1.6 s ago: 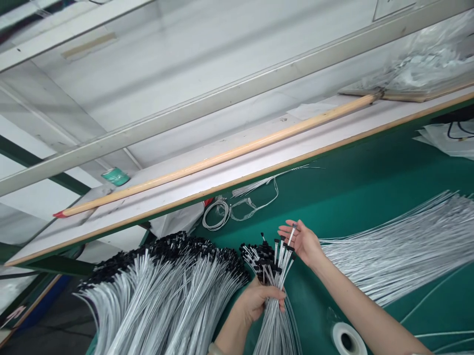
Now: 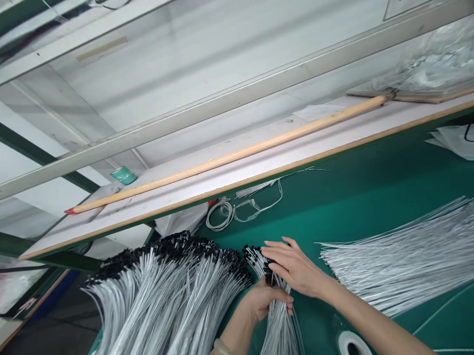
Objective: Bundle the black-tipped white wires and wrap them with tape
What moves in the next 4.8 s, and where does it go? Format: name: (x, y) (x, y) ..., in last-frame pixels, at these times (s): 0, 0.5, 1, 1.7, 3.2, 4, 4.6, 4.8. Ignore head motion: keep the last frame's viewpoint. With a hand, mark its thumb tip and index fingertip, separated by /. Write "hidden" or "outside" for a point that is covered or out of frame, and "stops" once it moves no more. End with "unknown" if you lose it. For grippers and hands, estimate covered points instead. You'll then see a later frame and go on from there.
bundle of black-tipped white wires: (277, 308) (276, 316) (263, 310) (260, 330) (264, 329) (264, 323) stops
right hand: (272, 264)/(257, 253) (273, 269)/(262, 247) (248, 331)/(249, 316) outside (261, 283)/(264, 276) (273, 271)/(277, 261) (274, 261)/(274, 259) (276, 261)/(276, 262)

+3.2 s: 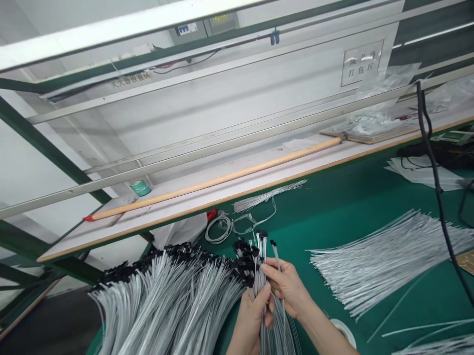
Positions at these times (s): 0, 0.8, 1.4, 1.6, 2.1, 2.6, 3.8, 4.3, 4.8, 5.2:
bundle of black-tipped white wires: (266, 301) (266, 297) stops
left hand: (270, 281)/(271, 300) (268, 283)/(272, 292) (269, 284)/(273, 293) (268, 283)/(272, 290) (266, 283)/(269, 288) (267, 284)/(271, 289) stops
right hand: (263, 263)/(265, 264) (272, 254)/(274, 252) (273, 246)/(272, 250) (273, 246)/(274, 252) (281, 245)/(278, 257) (284, 241)/(277, 252) (278, 245)/(279, 258) (280, 244)/(275, 251) (269, 250)/(275, 257) (273, 248)/(276, 260)

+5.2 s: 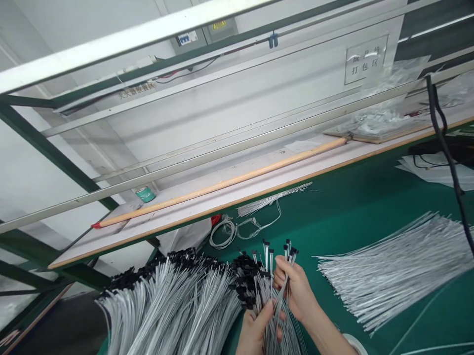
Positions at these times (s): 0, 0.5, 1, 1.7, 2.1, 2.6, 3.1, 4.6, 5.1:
left hand: (272, 296)/(277, 302) (273, 298)/(278, 302) (273, 294)/(279, 300) (273, 290)/(279, 297) (273, 290)/(278, 296) (272, 292)/(276, 298) (270, 290)/(272, 293) (272, 295)/(271, 298) (273, 293)/(275, 302)
right hand: (277, 256)/(280, 268) (267, 267)/(269, 270) (271, 262)/(273, 269) (269, 277)/(271, 271) (269, 277)/(272, 272) (272, 275)/(280, 278) (275, 273)/(280, 280) (281, 261)/(280, 275) (259, 280)/(274, 286)

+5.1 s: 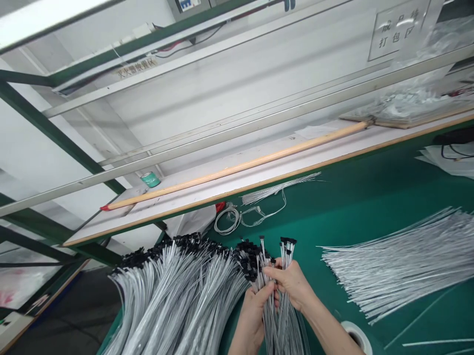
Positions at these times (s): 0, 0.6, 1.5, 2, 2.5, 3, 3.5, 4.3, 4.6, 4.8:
right hand: (263, 266)/(277, 273) (271, 263)/(286, 275) (275, 261)/(281, 272) (269, 264)/(276, 271) (275, 263)/(277, 270) (277, 265)/(283, 276) (269, 267)/(277, 273) stops

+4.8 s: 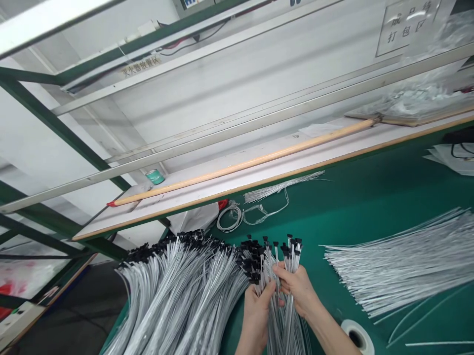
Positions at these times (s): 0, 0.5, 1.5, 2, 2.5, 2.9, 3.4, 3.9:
left hand: (276, 278)/(273, 280) (275, 276)/(274, 281) (272, 272)/(276, 286) (275, 274)/(279, 294) (266, 273)/(274, 280) (270, 271)/(273, 280) (270, 272)/(272, 280) (275, 273)/(276, 287)
right hand: (271, 264)/(282, 273) (274, 263)/(284, 275) (275, 261)/(276, 268) (268, 264)/(273, 270) (283, 257)/(283, 270) (266, 263)/(269, 261) (268, 261)/(274, 265) (271, 263)/(280, 271)

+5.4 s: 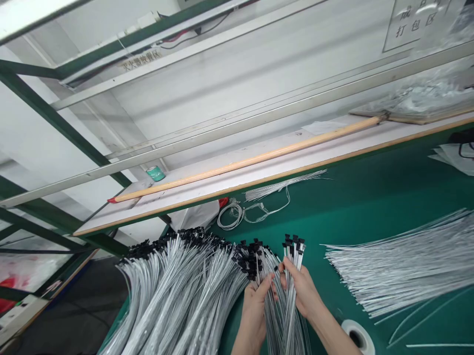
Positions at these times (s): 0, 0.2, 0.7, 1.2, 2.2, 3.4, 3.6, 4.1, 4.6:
right hand: (284, 255)/(284, 272) (274, 260)/(274, 260) (269, 262)/(275, 269) (279, 258)/(279, 266) (274, 260)/(279, 264) (278, 257)/(280, 268) (273, 262)/(274, 262) (267, 265)/(270, 259) (268, 262)/(272, 262)

